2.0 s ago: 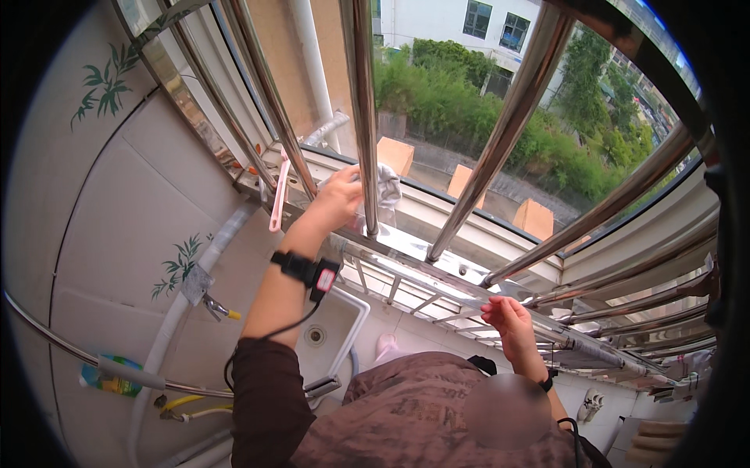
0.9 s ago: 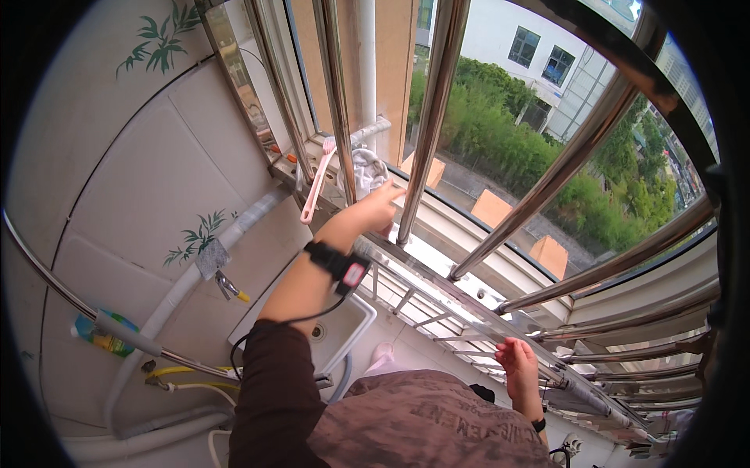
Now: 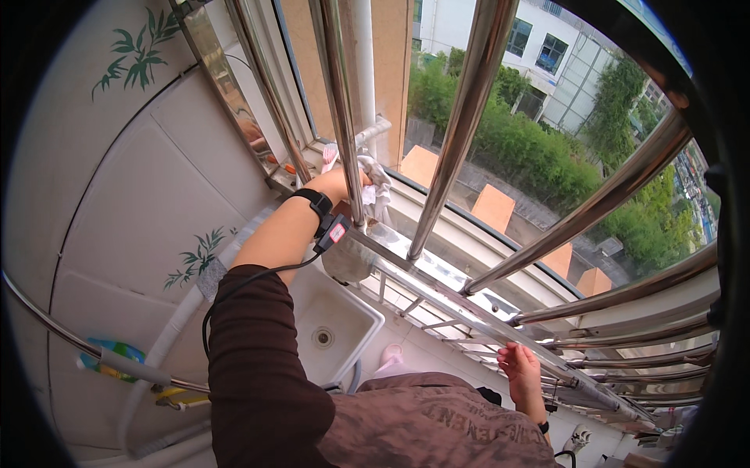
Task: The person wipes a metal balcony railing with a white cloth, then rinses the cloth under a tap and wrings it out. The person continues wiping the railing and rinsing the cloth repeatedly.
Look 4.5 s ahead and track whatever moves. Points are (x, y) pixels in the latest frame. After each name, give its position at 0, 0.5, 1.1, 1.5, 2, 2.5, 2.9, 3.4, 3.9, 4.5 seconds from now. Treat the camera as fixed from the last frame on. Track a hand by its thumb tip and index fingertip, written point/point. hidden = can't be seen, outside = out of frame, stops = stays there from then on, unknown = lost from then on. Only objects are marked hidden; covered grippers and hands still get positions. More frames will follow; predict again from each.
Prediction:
white cloth: (374, 187) (372, 186) (396, 199) (363, 162) (289, 245) (456, 336) (540, 379) (574, 417) (615, 402) (615, 352)
left hand: (356, 193)/(370, 186) (372, 186)/(363, 182) (382, 201)/(389, 191) (338, 155)/(340, 141) (243, 271)/(249, 230) (402, 325)/(433, 299) (497, 376)/(520, 347) (558, 419)/(577, 404) (571, 413)/(596, 393) (599, 360)/(622, 344)
right hand: (521, 346)/(509, 345) (523, 349)/(511, 349) (520, 358)/(508, 357) (515, 350)/(503, 351) (489, 335)/(480, 325) (485, 356)/(472, 327) (554, 404)/(563, 385) (558, 438)/(597, 400) (608, 405)/(629, 396) (611, 362)/(620, 348)

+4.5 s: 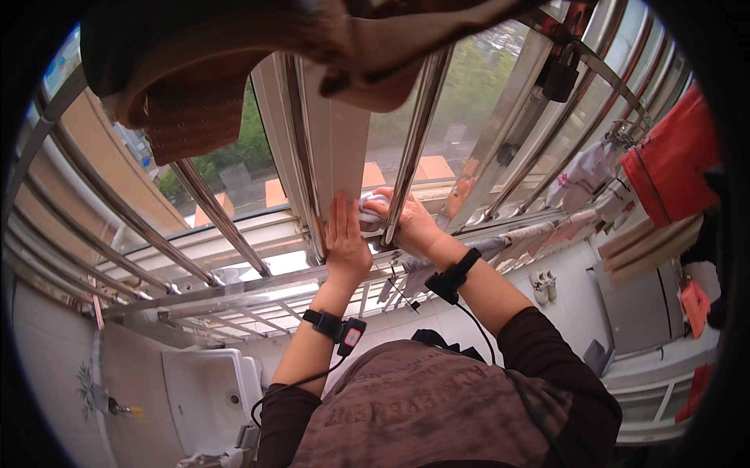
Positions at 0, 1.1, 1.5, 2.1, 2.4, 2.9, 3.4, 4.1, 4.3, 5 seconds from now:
white cloth: (373, 212) (374, 210) (409, 225) (491, 223) (477, 216) (470, 225) (435, 194) (478, 202) (476, 206) (485, 190)
left hand: (358, 236)/(353, 200) (363, 234)/(352, 200) (365, 234)/(352, 201) (383, 238)/(378, 215) (445, 246)/(442, 225) (434, 228)/(438, 202) (420, 205)/(422, 194) (436, 210)/(445, 203) (428, 204)/(442, 197) (504, 223)/(488, 195)
right hand: (385, 222)/(370, 203) (393, 217)/(380, 200) (429, 233)/(416, 212) (500, 230)/(503, 204) (488, 213)/(482, 187) (458, 192)/(454, 180) (450, 182)/(449, 189) (490, 226)/(487, 207) (507, 215)/(514, 197) (507, 183)/(481, 179)

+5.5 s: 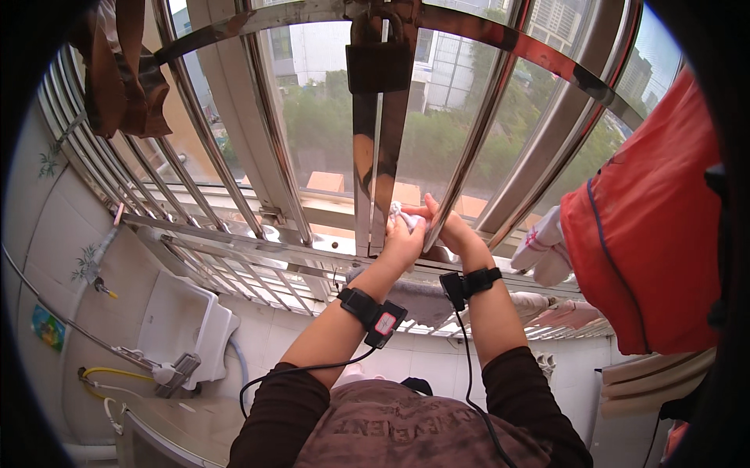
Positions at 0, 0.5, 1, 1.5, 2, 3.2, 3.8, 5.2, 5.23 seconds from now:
white cloth: (403, 218) (447, 243) (462, 244) (465, 239) (470, 229) (475, 246) hidden hidden hidden
left hand: (423, 220)/(398, 212) (436, 214)/(439, 222) (447, 201)/(457, 218) (458, 280)/(464, 245) (466, 239)/(469, 227) (461, 256)/(472, 240) (489, 289)/(499, 261) (491, 239)/(485, 221) (492, 239)/(485, 221)
right hand: (429, 195)/(403, 213) (464, 210)/(444, 218) (496, 268)/(502, 257) (502, 274)/(500, 266) (521, 288)/(513, 285) (485, 252)/(482, 239) (499, 261)/(507, 252) (554, 243)/(548, 234) (552, 243)/(545, 235)

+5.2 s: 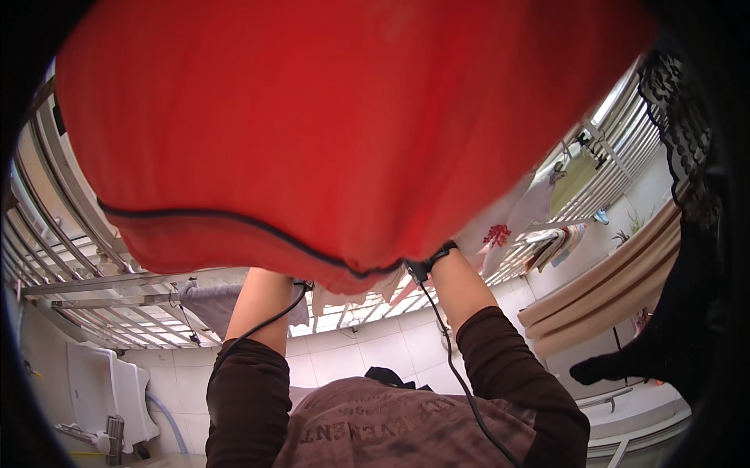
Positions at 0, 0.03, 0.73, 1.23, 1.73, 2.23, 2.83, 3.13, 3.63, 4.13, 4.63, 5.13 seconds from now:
left hand: (308, 213)/(298, 197) (308, 213)/(299, 197) (318, 213)/(311, 198) (352, 242)/(355, 227) (295, 318)/(299, 305) (309, 340)/(318, 335) (316, 358)/(321, 351) (312, 358)/(318, 354) (295, 369)/(298, 365) (280, 385)/(283, 380) stops
right hand: (380, 194)/(372, 188) (377, 196)/(369, 190) (377, 216)/(368, 203) (404, 233)/(404, 222) (421, 216)/(427, 208) (413, 216)/(417, 207) (409, 209)/(410, 198) (408, 213)/(411, 203) (407, 210)/(410, 199) stops

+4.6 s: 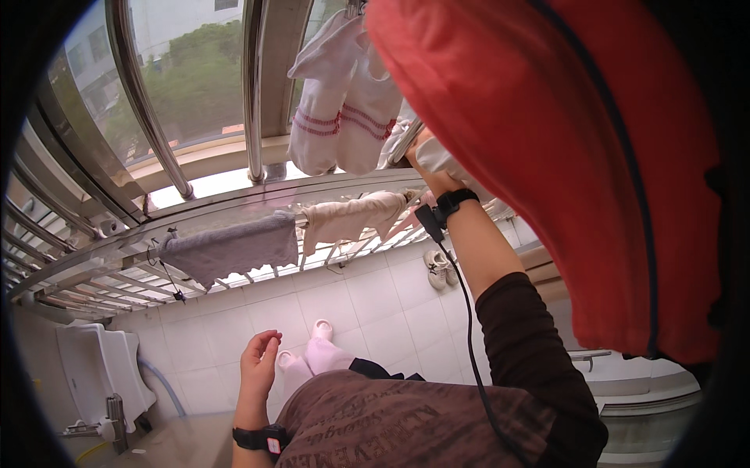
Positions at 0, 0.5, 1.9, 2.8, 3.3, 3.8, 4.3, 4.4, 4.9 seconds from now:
white cloth: hidden (427, 132) (429, 164) (232, 338) (118, 392) (76, 404) (62, 394) (60, 390) (61, 378)
left hand: (274, 341)/(275, 334) (275, 347)/(276, 340) (251, 374)/(250, 365) (248, 419)/(238, 409) (126, 416)/(129, 405) (78, 418)/(78, 411) (64, 405)/(62, 402) (62, 400)/(61, 398) (62, 388)/(63, 388)
right hand: (411, 145)/(416, 132) (415, 144)/(421, 130) (431, 171)/(437, 152) (236, 322)/(223, 329) (115, 384)/(114, 389) (75, 397)/(74, 396) (40, 370)/(41, 364) unknown

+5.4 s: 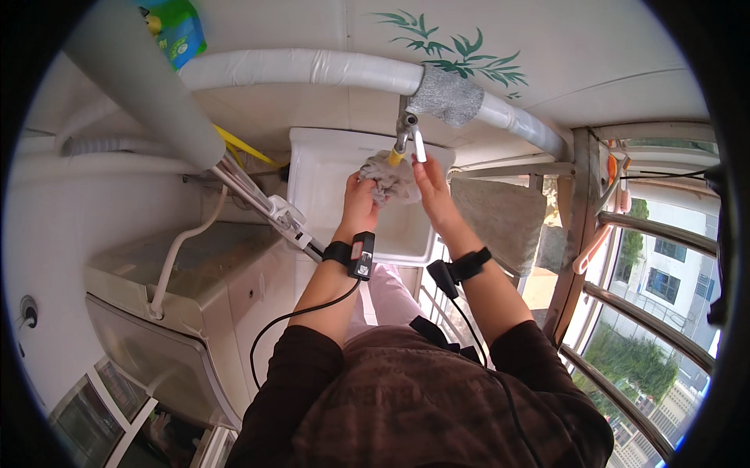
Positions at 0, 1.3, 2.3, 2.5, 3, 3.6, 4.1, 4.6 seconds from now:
white cloth: (389, 181) (385, 179) (383, 180) (373, 168) (382, 180) (389, 185) (388, 185) (373, 165)
left hand: (374, 181)/(370, 168) (365, 154)/(364, 154) (374, 164)/(376, 156) (377, 162)/(388, 164) (356, 158)/(364, 157) (367, 152)/(382, 153) (368, 162)/(367, 169) (376, 159)/(382, 161)
right hand: (416, 164)/(418, 150) (398, 170)/(396, 166) (377, 178)/(383, 172) (378, 173)/(383, 173) (392, 178)/(392, 176) (402, 166)/(399, 162) (409, 156)/(403, 152) (385, 171)/(387, 170)

